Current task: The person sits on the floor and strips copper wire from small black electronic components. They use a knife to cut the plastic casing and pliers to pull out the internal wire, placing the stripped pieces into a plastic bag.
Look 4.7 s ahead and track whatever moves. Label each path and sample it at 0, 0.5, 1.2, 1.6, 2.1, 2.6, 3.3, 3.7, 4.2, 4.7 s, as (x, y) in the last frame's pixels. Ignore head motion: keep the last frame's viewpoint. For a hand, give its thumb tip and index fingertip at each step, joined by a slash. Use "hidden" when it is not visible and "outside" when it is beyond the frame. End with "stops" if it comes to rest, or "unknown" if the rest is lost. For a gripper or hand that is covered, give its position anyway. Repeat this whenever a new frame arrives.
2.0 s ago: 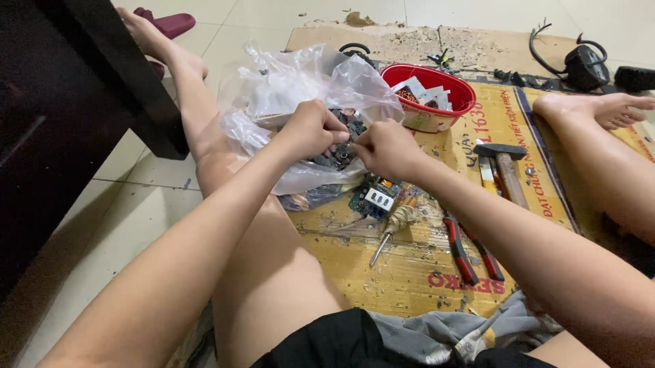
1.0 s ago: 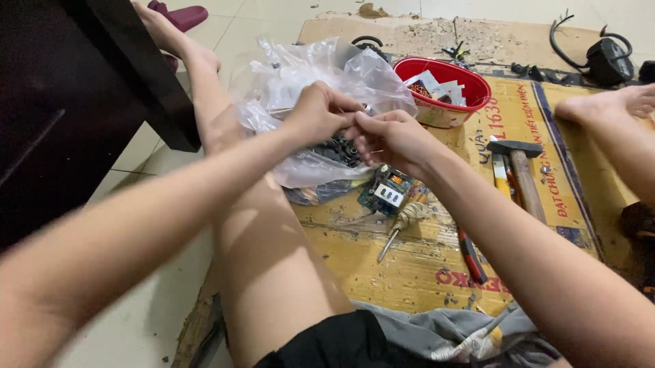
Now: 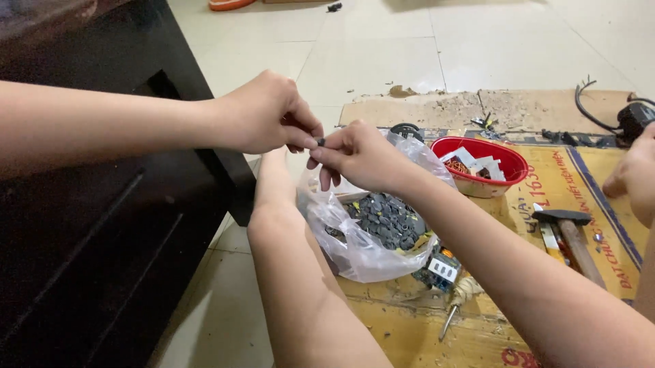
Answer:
small copper-wound black component: (320, 142) (318, 139) (329, 139) (386, 162) (409, 174) (404, 167) (401, 164) (398, 167) (392, 173) (400, 178)
left hand: (302, 147)/(316, 143) (299, 144)/(313, 140) (320, 139)/(328, 141) (382, 158)/(379, 168) (404, 173)/(402, 176) (404, 166)/(408, 164) (400, 161)/(406, 158) (391, 165)/(398, 166) (389, 175)/(391, 177) (397, 178)/(394, 178)
right hand: (314, 157)/(316, 177) (311, 151)/(312, 172) (327, 152)/(323, 173) (387, 174)/(384, 187) (422, 183)/(426, 190) (406, 174)/(402, 194) (408, 163)/(399, 180) (398, 177)/(398, 185) (414, 177)/(414, 174) (407, 175)/(409, 199)

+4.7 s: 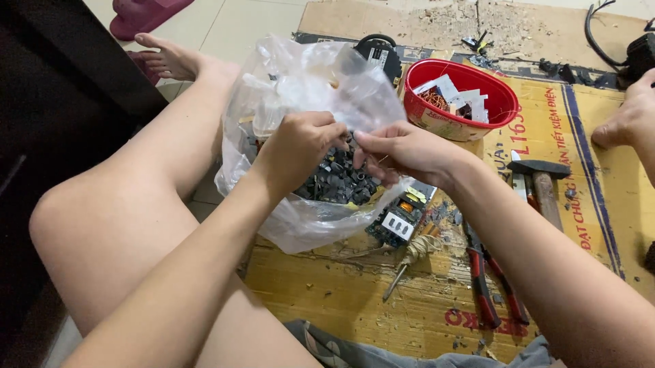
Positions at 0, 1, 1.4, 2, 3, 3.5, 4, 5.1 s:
small copper-wound black component: (349, 135) (352, 144) (345, 121) (350, 137) (351, 144) (346, 142) (341, 147) (359, 124)
left hand: (346, 135)/(343, 135) (344, 145)/(344, 148) (341, 123)/(337, 119) (349, 138)/(349, 132) (347, 139)/(348, 136) (343, 137)/(343, 143) (340, 148)/(331, 147) (360, 121)/(375, 114)
right hand: (358, 133)/(359, 165) (374, 135)/(373, 141) (357, 123)/(348, 146) (356, 132)/(341, 150) (349, 147)/(346, 159) (361, 154)/(357, 162) (384, 157)/(375, 156) (372, 125)/(379, 137)

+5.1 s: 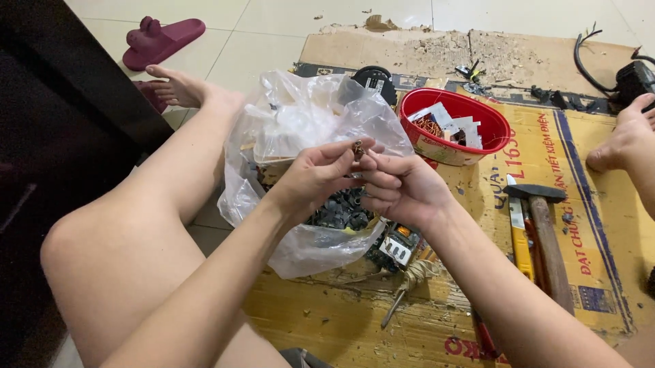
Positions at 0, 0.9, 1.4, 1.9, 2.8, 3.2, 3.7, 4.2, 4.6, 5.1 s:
small copper-wound black component: (357, 149) (353, 165) (336, 161) (349, 160) (359, 158) (354, 175) (351, 143) (348, 153) (351, 168) (341, 169)
left hand: (358, 148)/(372, 139) (351, 163)/(351, 156) (325, 147)/(332, 152) (348, 148)/(353, 151) (346, 154)/(359, 162) (339, 169)/(347, 186) (352, 139)/(368, 132) (348, 152)/(349, 148) (351, 170)/(349, 158) (341, 163)/(346, 174)
right hand: (370, 150)/(377, 162) (358, 167)/(359, 182) (362, 190)/(349, 180) (350, 175)/(345, 196) (369, 162)/(370, 178) (364, 182)/(366, 193) (364, 152)/(361, 159) (359, 156)/(358, 168) (357, 166)/(358, 186) (341, 175)/(347, 182)

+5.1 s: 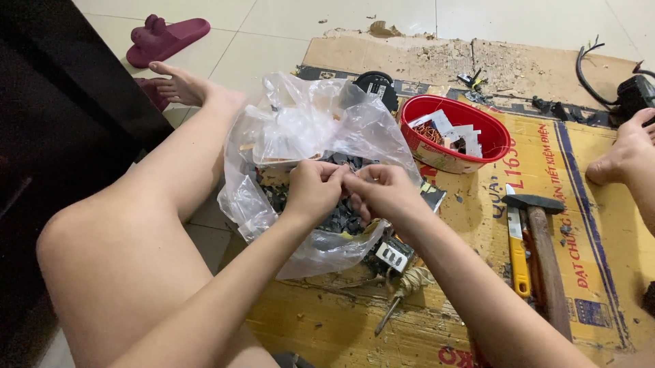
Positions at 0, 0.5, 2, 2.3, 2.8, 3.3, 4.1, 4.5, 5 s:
small copper-wound black component: (346, 171) (344, 161) (348, 164) (344, 166) (345, 169) (350, 167) (359, 162) (354, 165) (347, 185)
left hand: (346, 165)/(350, 176) (341, 167)/(337, 178) (353, 154)/(346, 161) (346, 151)/(343, 164) (342, 156)/(346, 168) (346, 153)/(351, 166) (354, 153)/(358, 157) (346, 160)/(354, 163) (338, 189)/(343, 191)
right hand: (346, 177)/(352, 184) (354, 168)/(350, 169) (352, 173)/(347, 181) (349, 177)/(344, 185) (350, 180)/(345, 190) (361, 169)/(354, 176) (364, 165)/(357, 172) (364, 171)/(358, 177) (364, 188)/(363, 197)

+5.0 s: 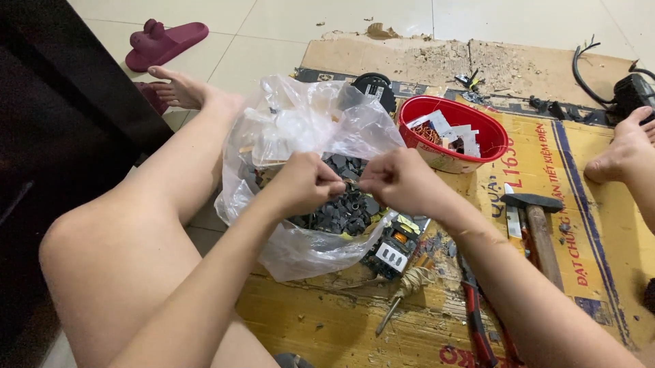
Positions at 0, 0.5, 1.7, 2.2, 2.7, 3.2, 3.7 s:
small copper-wound black component: (348, 183) (351, 172) (351, 157) (353, 151) (343, 158) (348, 161) (348, 139)
left hand: (339, 187)/(344, 189) (342, 172)/(346, 175) (345, 156)/(345, 176) (346, 145)/(350, 149) (339, 151)/(335, 160) (346, 162)/(337, 158) (345, 141)/(348, 140)
right hand: (365, 186)/(364, 195) (363, 182)/(363, 192) (371, 170)/(370, 183) (366, 163)/(362, 173) (358, 173)/(353, 180) (372, 167)/(371, 175) (371, 161)/(365, 171)

